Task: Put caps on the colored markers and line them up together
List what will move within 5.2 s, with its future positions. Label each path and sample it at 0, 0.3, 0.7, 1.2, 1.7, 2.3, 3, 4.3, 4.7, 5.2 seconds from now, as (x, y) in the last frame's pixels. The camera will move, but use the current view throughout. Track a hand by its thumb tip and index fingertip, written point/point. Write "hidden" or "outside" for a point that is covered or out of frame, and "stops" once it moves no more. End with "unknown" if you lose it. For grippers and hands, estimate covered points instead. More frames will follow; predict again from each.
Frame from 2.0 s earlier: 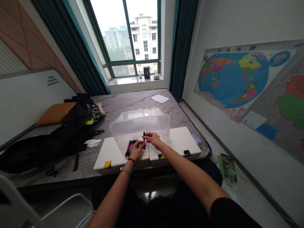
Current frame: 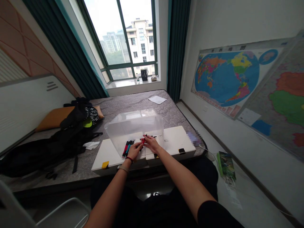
red pen with black grip: (143, 141) (144, 141) (143, 141) (143, 140) (143, 140) (137, 139) stops
left hand: (143, 144)/(144, 143) (143, 144)/(144, 143) (143, 144)/(144, 143) (143, 144)/(144, 142) (143, 143)/(144, 143) (137, 141)/(139, 140) (138, 142)/(138, 142) stops
right hand: (145, 138)/(144, 137) (145, 138)/(145, 138) (146, 137)/(145, 137) (146, 137)/(145, 137) (145, 138)/(144, 137) (147, 137)/(145, 136) (144, 124)/(145, 129) (139, 131)/(137, 130) (139, 131)/(137, 132) (140, 133)/(138, 133)

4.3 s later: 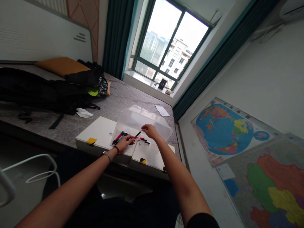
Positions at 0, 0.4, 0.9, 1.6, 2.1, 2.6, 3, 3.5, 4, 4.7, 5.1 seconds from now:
red pen with black grip: (135, 137) (135, 137) (136, 137) (136, 138) (137, 139) (139, 135) (142, 134) (140, 136) (138, 146) (136, 140) (133, 145)
left hand: (135, 140)/(135, 139) (135, 140)/(135, 139) (135, 140)/(135, 139) (135, 141)/(136, 140) (136, 142)/(137, 141) (140, 138)/(140, 137) (141, 136)/(142, 135) (138, 137)/(141, 134) (137, 145)/(137, 145) (135, 135)/(135, 136) (136, 141)/(133, 142)
right hand: (143, 130)/(141, 129) (142, 130)/(141, 130) (142, 132)/(140, 132) (140, 132)/(142, 134) (141, 134)/(143, 135) (144, 129)/(144, 133) (147, 134)/(145, 133) (146, 139)/(145, 137) (146, 144)/(143, 149) (140, 144)/(138, 144) (133, 134)/(132, 134)

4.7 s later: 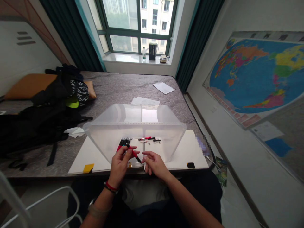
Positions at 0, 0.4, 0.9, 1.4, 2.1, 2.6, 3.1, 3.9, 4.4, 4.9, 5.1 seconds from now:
red pen with black grip: (135, 155) (136, 159) (138, 161) (137, 163) (141, 157) (144, 152) (142, 153) (136, 154) stops
left hand: (131, 150)/(133, 148) (137, 153)/(135, 154) (138, 157)/(138, 160) (136, 157)/(137, 158) (146, 150)/(146, 152) (147, 150)/(148, 150) (144, 150)/(145, 149) (138, 148)/(140, 147) stops
right hand: (145, 156)/(143, 154) (133, 141)/(132, 140) (130, 140)/(131, 139) (130, 140)/(130, 141) (150, 143)/(149, 140) (152, 144)/(151, 141) (153, 142)/(152, 141) (159, 153)/(157, 144) (150, 151)/(146, 149) (147, 143)/(145, 144) (146, 141)/(144, 141)

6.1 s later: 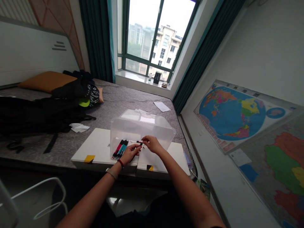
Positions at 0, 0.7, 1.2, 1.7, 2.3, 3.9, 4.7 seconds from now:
red pen with black grip: (139, 148) (140, 148) (140, 148) (140, 148) (140, 148) (121, 142) (118, 148)
left hand: (141, 148)/(142, 148) (141, 149)/(142, 149) (141, 149)/(142, 149) (141, 149)/(142, 149) (141, 149)/(142, 149) (136, 141)/(137, 139) (137, 144)/(136, 140)
right hand: (143, 142)/(141, 141) (142, 141)/(144, 145) (144, 141)/(144, 143) (143, 141)/(144, 144) (143, 142)/(143, 144) (123, 146)/(120, 144) (135, 142)/(132, 141)

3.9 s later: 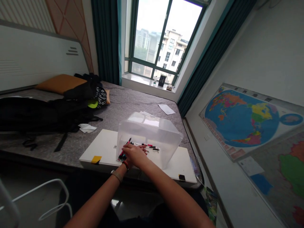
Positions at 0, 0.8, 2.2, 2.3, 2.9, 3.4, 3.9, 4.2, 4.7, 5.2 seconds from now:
red pen with black grip: (127, 144) (124, 150) stops
black pen barrel: (156, 149) (156, 149) (156, 149) (156, 149) (156, 149) (156, 149) (157, 150) (158, 150) (147, 145) (139, 147)
thin white ink refill: hidden hidden (143, 152) (141, 154) (140, 155) (141, 158) (155, 154) (155, 154) (155, 154) (141, 147)
left hand: (142, 144)/(143, 142) (143, 147)/(142, 142) (143, 148)/(144, 152) (143, 147)/(144, 151) (142, 146)/(143, 148) (144, 147)/(145, 147) (156, 151)/(156, 151) (157, 151)/(157, 150) (151, 146)/(148, 145) (142, 147)/(140, 148)
right hand: (129, 149)/(126, 146) (141, 145)/(138, 144) (151, 150)/(150, 149) (150, 151)/(149, 148) (152, 146)/(150, 144) (153, 158)/(151, 157) (153, 161)/(151, 159) (153, 161)/(151, 159) (152, 159)/(151, 157) (144, 147)/(142, 147)

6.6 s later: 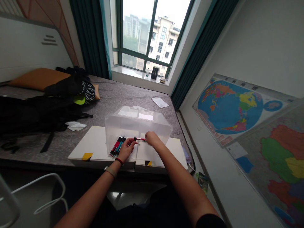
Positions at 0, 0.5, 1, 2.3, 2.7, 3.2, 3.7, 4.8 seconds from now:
right hand: (146, 138)/(145, 137) (142, 141)/(141, 141) (142, 134)/(141, 134) (138, 134)/(138, 134) (136, 134)/(137, 135) (137, 130)/(137, 130) (139, 139)/(138, 137) (139, 142)/(138, 142)

